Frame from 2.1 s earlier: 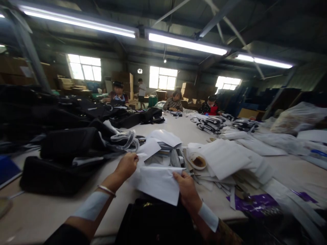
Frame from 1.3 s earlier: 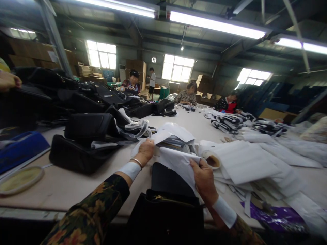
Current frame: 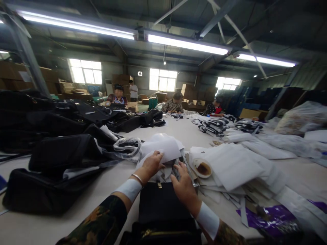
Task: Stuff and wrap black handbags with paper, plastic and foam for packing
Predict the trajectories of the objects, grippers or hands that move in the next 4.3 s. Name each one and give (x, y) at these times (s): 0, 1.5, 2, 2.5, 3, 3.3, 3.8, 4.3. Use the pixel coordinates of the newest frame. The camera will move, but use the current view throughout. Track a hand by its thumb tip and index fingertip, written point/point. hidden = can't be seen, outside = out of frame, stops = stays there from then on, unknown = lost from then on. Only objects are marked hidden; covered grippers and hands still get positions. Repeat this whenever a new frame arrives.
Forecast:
white tissue sheet: (146, 160) hidden (171, 216) (169, 241) (166, 233) outside outside outside
right hand: (172, 176)/(172, 165) (177, 179)/(170, 169) (203, 214)/(196, 198) (199, 223)/(199, 202) (195, 222)/(195, 205) (193, 226)/(192, 204) outside outside

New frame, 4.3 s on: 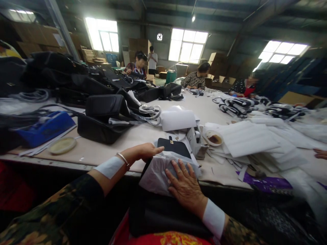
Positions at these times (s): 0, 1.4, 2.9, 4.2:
white tissue sheet: (166, 174) (151, 175) (164, 166) (165, 167)
left hand: (167, 151)/(157, 158) (142, 183)/(145, 183) (175, 173)/(175, 157) (176, 176)/(178, 157)
right hand: (171, 186)/(166, 171) (159, 191)/(153, 170) (184, 161)/(185, 166) (180, 147)/(182, 145)

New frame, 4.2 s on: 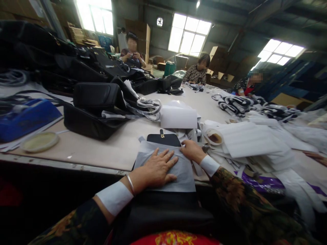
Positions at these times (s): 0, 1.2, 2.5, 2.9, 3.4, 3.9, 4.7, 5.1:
white tissue sheet: (165, 167) (164, 167) hidden (163, 167) (165, 160) (167, 157) (162, 162) (166, 168)
rolled white foam strip: hidden hidden hidden hidden hidden (289, 201) (313, 200) (175, 138)
left hand: (177, 179)/(179, 158) (173, 178)/(173, 155) unknown
right hand: (180, 146)/(181, 143) (164, 160)/(165, 148) (191, 159)/(192, 159) (196, 164)/(195, 167) (245, 184)/(243, 187) (278, 204)/(280, 202) outside (178, 142)/(170, 135)

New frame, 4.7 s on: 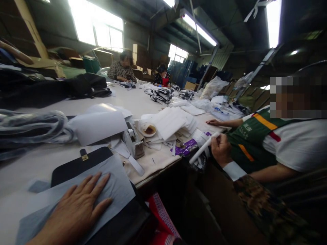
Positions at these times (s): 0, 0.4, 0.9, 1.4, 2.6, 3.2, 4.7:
white tissue sheet: (82, 203) (87, 210) (84, 221) (86, 219) (87, 213) (86, 216) (67, 241)
black handbag with gold clasp: (97, 214) (97, 214) (97, 214) (97, 214) (97, 214) (97, 214) (104, 237)
rolled white foam strip: (203, 148) (60, 173) (70, 187) (58, 188) (80, 184) (63, 195) hidden
left hand: (108, 197)/(108, 176) (108, 207)/(107, 181) (105, 213)/(104, 183) (107, 212)/(103, 183) (103, 201)/(88, 186) (101, 202)/(88, 188) outside/(22, 229)
right hand: (212, 138)/(214, 135) (68, 175)/(45, 176) (73, 185)/(71, 187) (78, 182)/(74, 182) (118, 164)/(114, 166) (79, 171)/(84, 163) (76, 215)/(78, 210)

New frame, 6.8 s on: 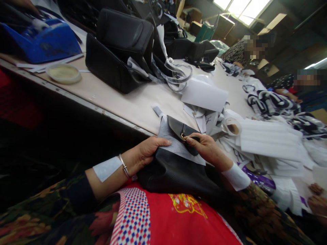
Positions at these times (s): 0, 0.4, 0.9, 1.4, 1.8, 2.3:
white tissue sheet: (177, 146) (177, 146) (178, 146) (172, 140) (183, 147) (174, 154)
black handbag with gold clasp: (176, 162) (177, 162) (178, 163) (172, 158) (177, 159) (169, 159)
left hand: (172, 146)/(179, 146) (174, 145)/(181, 146) (175, 146)/(180, 146) (176, 126)/(175, 136) (173, 128)/(171, 128) (161, 129)/(162, 126)
right hand: (186, 139)/(184, 141) (187, 143)/(183, 144) (186, 145)/(180, 144) (181, 163)/(177, 146) (224, 156)/(214, 151) (210, 150)/(204, 135)

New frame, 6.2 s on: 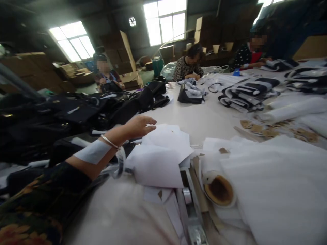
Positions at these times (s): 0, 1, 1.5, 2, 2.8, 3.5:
black handbag with wrapped straps: (102, 146) (94, 156) (81, 152) outside outside outside
left hand: (156, 128)/(158, 124) (73, 157)/(82, 147) (34, 133)/(40, 129) unknown

